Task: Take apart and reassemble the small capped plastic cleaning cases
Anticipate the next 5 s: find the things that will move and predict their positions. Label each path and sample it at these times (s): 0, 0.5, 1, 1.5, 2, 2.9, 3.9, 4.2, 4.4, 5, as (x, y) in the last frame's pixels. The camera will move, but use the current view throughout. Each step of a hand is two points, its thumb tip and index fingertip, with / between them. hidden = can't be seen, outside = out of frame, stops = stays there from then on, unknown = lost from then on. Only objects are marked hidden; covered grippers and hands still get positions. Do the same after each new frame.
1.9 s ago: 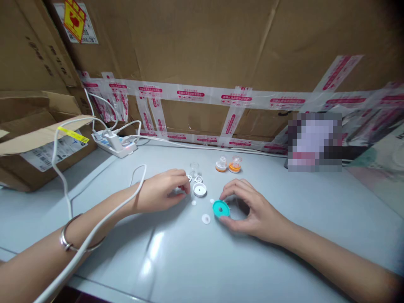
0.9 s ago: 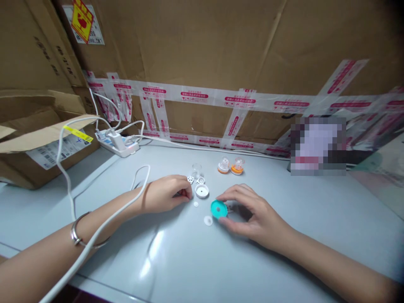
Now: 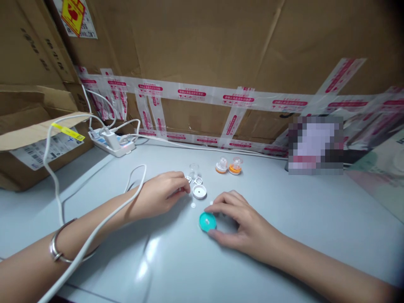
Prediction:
left hand: (183, 190)/(190, 196) (194, 210)/(200, 211) (204, 226)/(207, 222) (185, 197)/(189, 197) (183, 199)/(187, 203) (208, 221)/(210, 225) (206, 222)/(209, 222) (201, 222)/(208, 221) (197, 227)/(208, 225) (202, 222)/(208, 222)
right hand: (213, 231)/(204, 217) (212, 229)/(204, 218) (212, 232)/(204, 220) (212, 232)/(206, 220) (212, 232)/(205, 219) (211, 232)/(204, 217) (210, 231)/(205, 219) (210, 231)/(203, 217) (210, 229)/(202, 217) (211, 228)/(210, 226)

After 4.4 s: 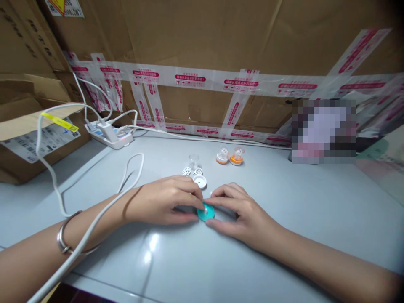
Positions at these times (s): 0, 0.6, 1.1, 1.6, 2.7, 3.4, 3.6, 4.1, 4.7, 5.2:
left hand: (196, 216)/(208, 214) (202, 212)/(208, 212) (201, 211)/(211, 212) (200, 210)/(208, 212) (199, 211)/(207, 212) (193, 190)/(199, 190) (186, 188)/(188, 184) (188, 191)/(192, 192) (192, 193)/(195, 194) (194, 195)/(195, 195)
right hand: (210, 219)/(202, 207) (211, 217)/(210, 215) (212, 216)/(207, 208) (212, 216)/(208, 213) (211, 214)/(209, 216) (211, 215)/(207, 213) (213, 214)/(208, 204) (212, 217)/(208, 197) (210, 216)/(205, 202) (210, 216)/(206, 203)

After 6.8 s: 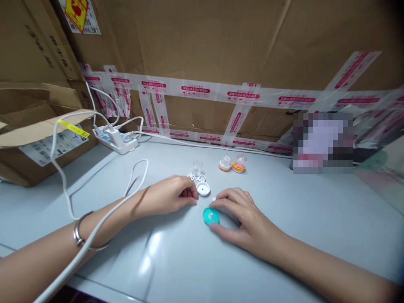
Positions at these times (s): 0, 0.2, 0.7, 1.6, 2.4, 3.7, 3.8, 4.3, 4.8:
left hand: (196, 200)/(197, 200) (194, 197)/(197, 200) (195, 203)/(195, 202) (208, 216)/(209, 218) (205, 217)/(209, 220) (197, 229)/(203, 222) (195, 229)/(201, 223) (192, 226)/(202, 224) (203, 212)/(208, 216)

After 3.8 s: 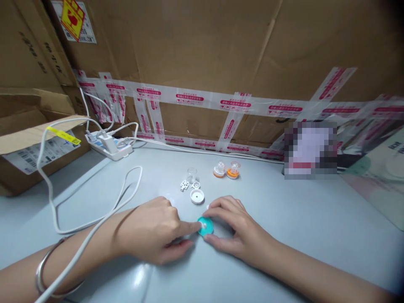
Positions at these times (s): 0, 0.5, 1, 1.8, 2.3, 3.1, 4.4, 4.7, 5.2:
tiny white disc: (208, 206) (208, 206) (208, 206) (208, 206) (208, 206) (208, 206) (206, 228) stops
left hand: (187, 240)/(194, 234) (184, 237)/(195, 234) (195, 221)/(200, 226) (197, 224)/(198, 231) (202, 232)/(208, 219) (206, 243)/(209, 220) (209, 247)/(201, 224) (210, 247)/(202, 224) (213, 253)/(201, 224)
right hand: (208, 236)/(203, 220) (208, 237)/(202, 220) (207, 238)/(204, 225) (206, 237)/(204, 227) (206, 238)/(202, 225) (221, 196)/(219, 192) (213, 231)/(208, 230) (214, 234)/(207, 230) (212, 234)/(205, 233)

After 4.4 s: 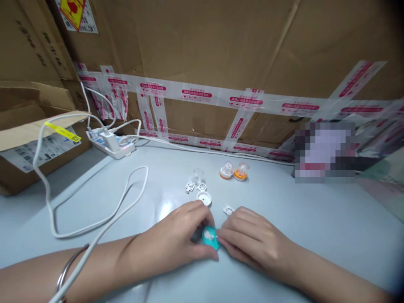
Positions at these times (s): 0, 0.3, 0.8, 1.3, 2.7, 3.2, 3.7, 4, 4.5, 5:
tiny white disc: (207, 235) (207, 235) (207, 235) (207, 235) (207, 235) (208, 245) (208, 246) (207, 243) stops
white perforated lens holder: (190, 187) (190, 187) (190, 187) (190, 187) (190, 187) (190, 187) (190, 187) (190, 187) (189, 193) (186, 196)
left hand: (221, 259)/(210, 233) (222, 260)/(211, 232) (226, 267)/(211, 232) (227, 268)/(211, 233) (206, 276)/(215, 247) (205, 273)/(212, 258) (208, 278)/(212, 262) (207, 249)/(206, 244) (193, 201)/(197, 193) (193, 204)/(193, 198)
right hand: (225, 241)/(219, 239) (226, 244)/(217, 239) (224, 245)/(216, 243) (235, 248)/(222, 246) (228, 255)/(220, 246) (226, 254)/(217, 248) (227, 255)/(217, 250) (234, 245)/(227, 232) (232, 220)/(225, 204) (234, 218)/(228, 213)

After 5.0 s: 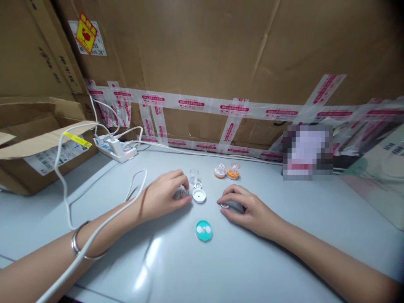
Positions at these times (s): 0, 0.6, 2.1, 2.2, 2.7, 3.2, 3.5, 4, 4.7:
white round cap: (199, 196) (201, 187) (203, 215) (204, 217) (205, 222) (206, 224) (205, 224) (205, 224) (206, 217)
left hand: (188, 198)/(189, 193) (202, 188)/(208, 183) (205, 218)/(207, 217) (205, 221)/(208, 218) (209, 232)/(209, 220) (209, 237)/(205, 223) (210, 238)/(203, 225) (210, 236)/(206, 226) (210, 236)/(208, 210)
right hand: (224, 209)/(219, 206) (225, 204)/(220, 196) (207, 240)/(205, 225) (207, 241)/(205, 226) (207, 239)/(205, 221) (206, 242)/(203, 220) (208, 238)/(204, 221) (207, 239)/(203, 221) (234, 182)/(231, 185)

